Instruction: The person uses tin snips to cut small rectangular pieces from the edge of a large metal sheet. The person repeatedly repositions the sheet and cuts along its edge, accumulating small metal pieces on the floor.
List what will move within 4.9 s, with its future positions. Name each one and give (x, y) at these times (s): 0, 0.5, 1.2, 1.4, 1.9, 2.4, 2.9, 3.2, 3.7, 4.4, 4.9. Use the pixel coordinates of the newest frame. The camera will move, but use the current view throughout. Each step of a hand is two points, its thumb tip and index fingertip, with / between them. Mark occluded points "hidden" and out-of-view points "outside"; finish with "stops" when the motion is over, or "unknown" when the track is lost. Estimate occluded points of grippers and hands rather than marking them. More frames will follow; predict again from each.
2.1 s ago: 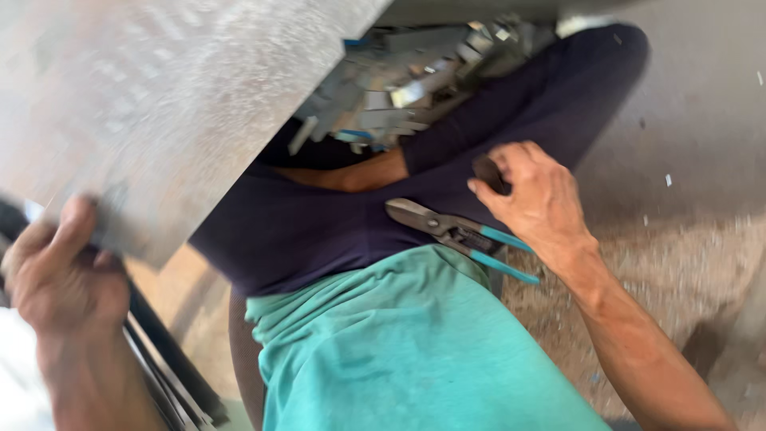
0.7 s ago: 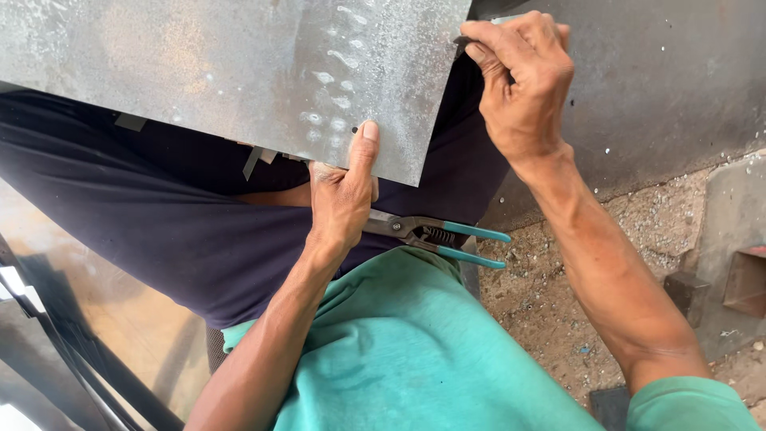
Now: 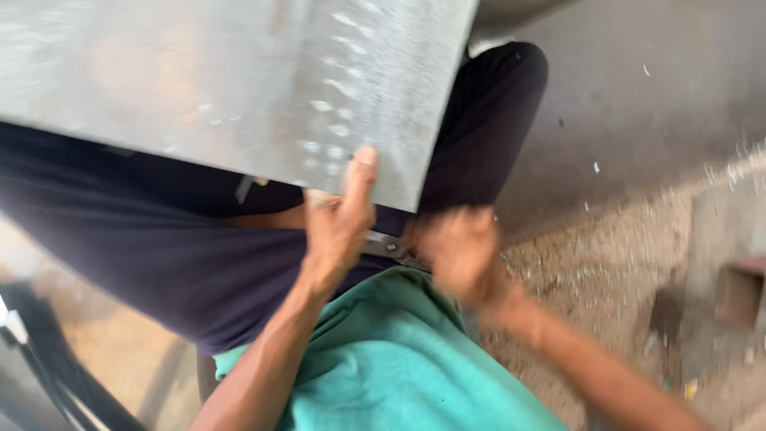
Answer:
large galvanized metal sheet: (251, 84) (306, 72) (414, 75) (411, 71) (347, 115) (268, 122) (263, 143) (263, 151) (273, 142) (259, 115) (300, 86)
tin snips with teal handles: (393, 248) (420, 222) (513, 192) (508, 186) (484, 261) (392, 215) (383, 209) (385, 221) (378, 203) (447, 206) (487, 199)
small dark metal template: (468, 118) (470, 168) stops
left hand: (366, 115)/(358, 119) (351, 144)/(345, 136) (512, 130)/(503, 128) (509, 126)/(501, 121) (423, 169)/(376, 119) (266, 224)/(268, 221) (273, 237)/(276, 233) (283, 249)/(293, 251) (333, 248)/(334, 249) (232, 229)/(192, 207) (298, 202)/(267, 178)
right hand: (402, 238)/(396, 232) (482, 258)/(487, 249) (523, 251)/(495, 231) (519, 240)/(499, 233) (488, 284)/(480, 283) (437, 259)/(407, 240) (432, 258)/(401, 236) (425, 256)/(410, 250) (428, 247)/(421, 237) (476, 246)/(472, 242) (501, 244)/(486, 244)

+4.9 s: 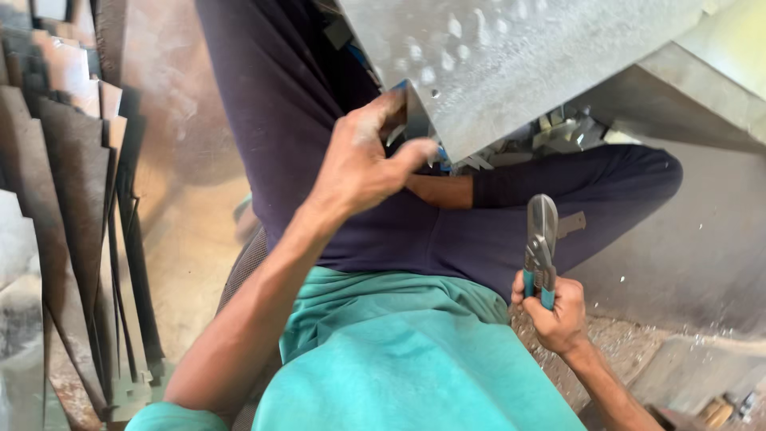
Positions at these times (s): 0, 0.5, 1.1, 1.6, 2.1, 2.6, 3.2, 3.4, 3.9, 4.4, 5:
large galvanized metal sheet: (503, 57) (487, 25) (411, 23) (326, 30) (402, 2) (546, 61) (492, 54) (475, 45) (425, 46) (401, 36) (340, 8)
tin snips with teal handles: (540, 254) (538, 242) (476, 185) (439, 138) (489, 207) (503, 231) (511, 219) (500, 212) (447, 167) (440, 172) (436, 259)
left hand: (418, 153)/(400, 115) (436, 171)/(398, 117) (304, 153)/(300, 132) (241, 149)/(231, 108) (411, 116)/(409, 95) (581, 162)/(574, 166) (538, 167)/(534, 160) (540, 145)/(538, 140) (391, 110)/(384, 72) (409, 98)/(397, 87) (285, 31)/(294, 11)
right hand: (528, 298)/(515, 291) (524, 288)/(511, 282) (494, 262)/(462, 228) (453, 193)/(435, 183) (485, 256)/(467, 225) (495, 275)/(492, 229) (493, 249)/(487, 229) (478, 237)/(470, 231) (465, 225)/(451, 209) (466, 227)/(459, 223) (466, 234)/(466, 220)

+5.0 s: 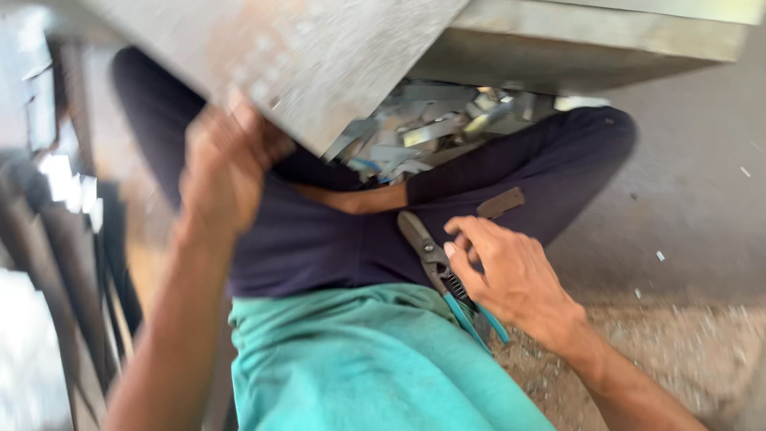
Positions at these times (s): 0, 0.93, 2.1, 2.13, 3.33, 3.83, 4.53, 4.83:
large galvanized metal sheet: (299, 54) (367, 24) (432, 5) (426, 4) outside (480, 46) (580, 68) (585, 76)
tin snips with teal handles: (443, 271) (443, 226) (458, 254) (474, 271) (488, 268) stops
small dark metal template: (502, 202) (502, 202) (502, 202) (502, 202) (502, 202) (588, 211) (683, 220) (659, 197)
left hand: (250, 83)/(262, 63) (289, 67)/(286, 41) (499, 202)/(508, 215) (508, 248)/(520, 253) outside/(506, 32) (351, 119)/(360, 139) (598, 141)/(689, 124) (594, 130)/(672, 121)
right hand: (455, 243)/(458, 228) (453, 254)/(448, 245) (421, 277)/(417, 271) (416, 272)/(412, 260) (643, 65)/(635, 63) (748, 150)/(748, 142) (700, 220)/(707, 218) (694, 186)/(704, 181)

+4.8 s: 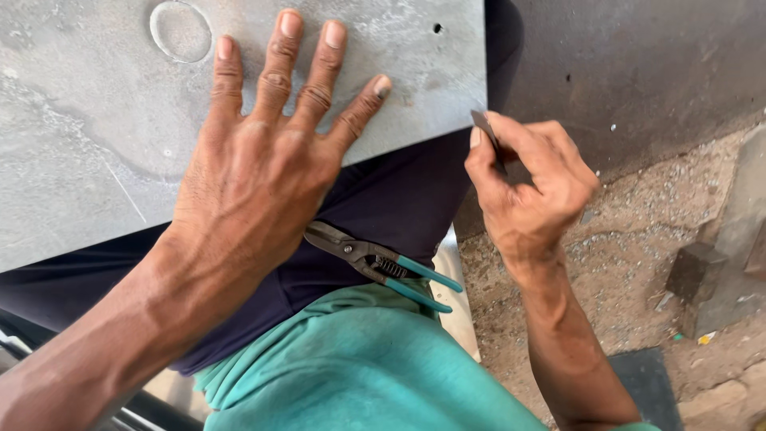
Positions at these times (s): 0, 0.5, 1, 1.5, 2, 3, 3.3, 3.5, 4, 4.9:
large galvanized metal sheet: (227, 102) (231, 105) (214, 124) (159, 178) (130, 299) (107, 313) (69, 224) (95, 178) (124, 162) (141, 169)
tin snips with teal handles: (377, 261) (377, 261) (377, 261) (377, 261) (464, 282) (347, 234) (370, 187) (365, 223) (359, 219) (360, 197)
small dark metal template: (487, 134) (542, 133) (496, 146) (462, 155) stops
left hand: (315, 141)/(390, 84) (314, 149)/(377, 89) (320, 159)/(378, 81) (347, 211)/(351, 185) (98, 370)/(110, 334) (127, 370)/(118, 328) (195, 242)/(216, 234) (231, 178)/(255, 171) (248, 169)/(262, 171) (274, 208)/(284, 203)
right hand: (480, 138)/(489, 125) (538, 131)/(533, 110) (405, 169)/(412, 154) (421, 299)/(426, 245) (473, 310)/(462, 297) (393, 280)/(390, 270) (380, 281)/(356, 248) (364, 316)/(335, 266) (341, 296)/(328, 272) (322, 263)/(319, 254)

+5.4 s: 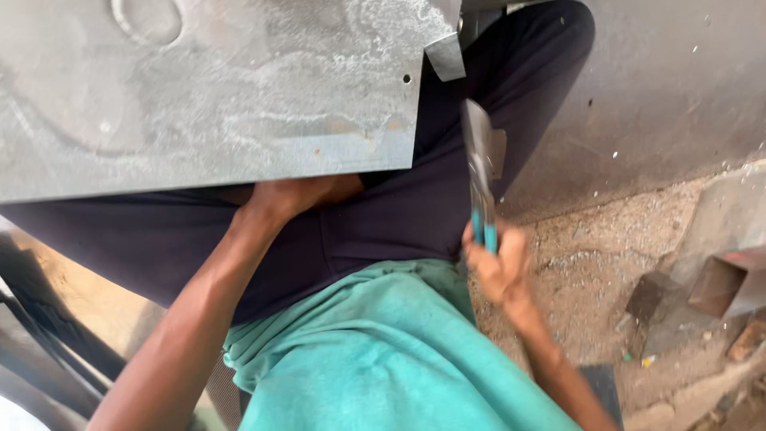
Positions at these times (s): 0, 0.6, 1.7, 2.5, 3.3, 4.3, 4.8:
large galvanized metal sheet: (215, 90) (195, 61) (217, 56) (393, 18) (246, 146) (251, 140) (169, 89)
tin snips with teal handles: (481, 180) (510, 230) (524, 215) (468, 152) (449, 228) (401, 206) (439, 202)
left hand: (375, 168)/(371, 149) (372, 78)/(374, 59) (341, 140)/(333, 117) (501, 73)/(499, 67) (289, 224)/(278, 196) (284, 254)/(273, 229) (322, 146)/(330, 140)
right hand: (470, 242)/(463, 241) (464, 288)/(454, 274) (481, 266)/(471, 253) (446, 217)/(432, 191) (501, 278)/(461, 242) (452, 239)/(449, 230) (440, 283)/(415, 253)

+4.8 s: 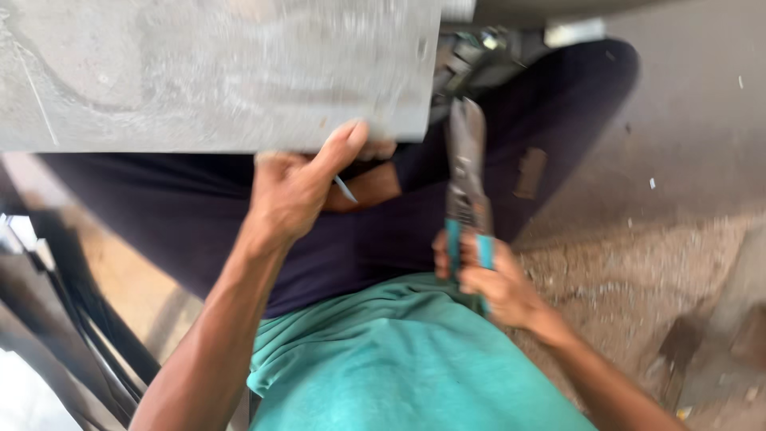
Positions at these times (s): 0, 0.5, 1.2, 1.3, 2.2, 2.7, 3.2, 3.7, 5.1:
large galvanized metal sheet: (215, 72) (275, 30) (287, 94) (286, 92) (220, 96) (201, 93) (278, 74) (154, 158) (139, 163)
tin snips with teal handles: (468, 198) (450, 163) (461, 204) (448, 187) (422, 170) (486, 141) (467, 179) (426, 200) (389, 177)
left hand: (357, 132)/(363, 127) (411, 99)/(415, 90) (297, 129)/(307, 122) (306, 132)/(316, 125) (388, 112)/(389, 97) (416, 65)/(417, 87) (91, 204)/(109, 156) (213, 146)/(224, 131) (304, 120)/(309, 107)
right hand: (469, 279)/(443, 250) (439, 240)/(427, 228) (490, 272)/(459, 246) (482, 263)/(453, 236) (393, 279)/(386, 253) (506, 223)/(508, 216) (470, 241)/(459, 235) (461, 266)/(441, 260) (385, 252)/(367, 217)

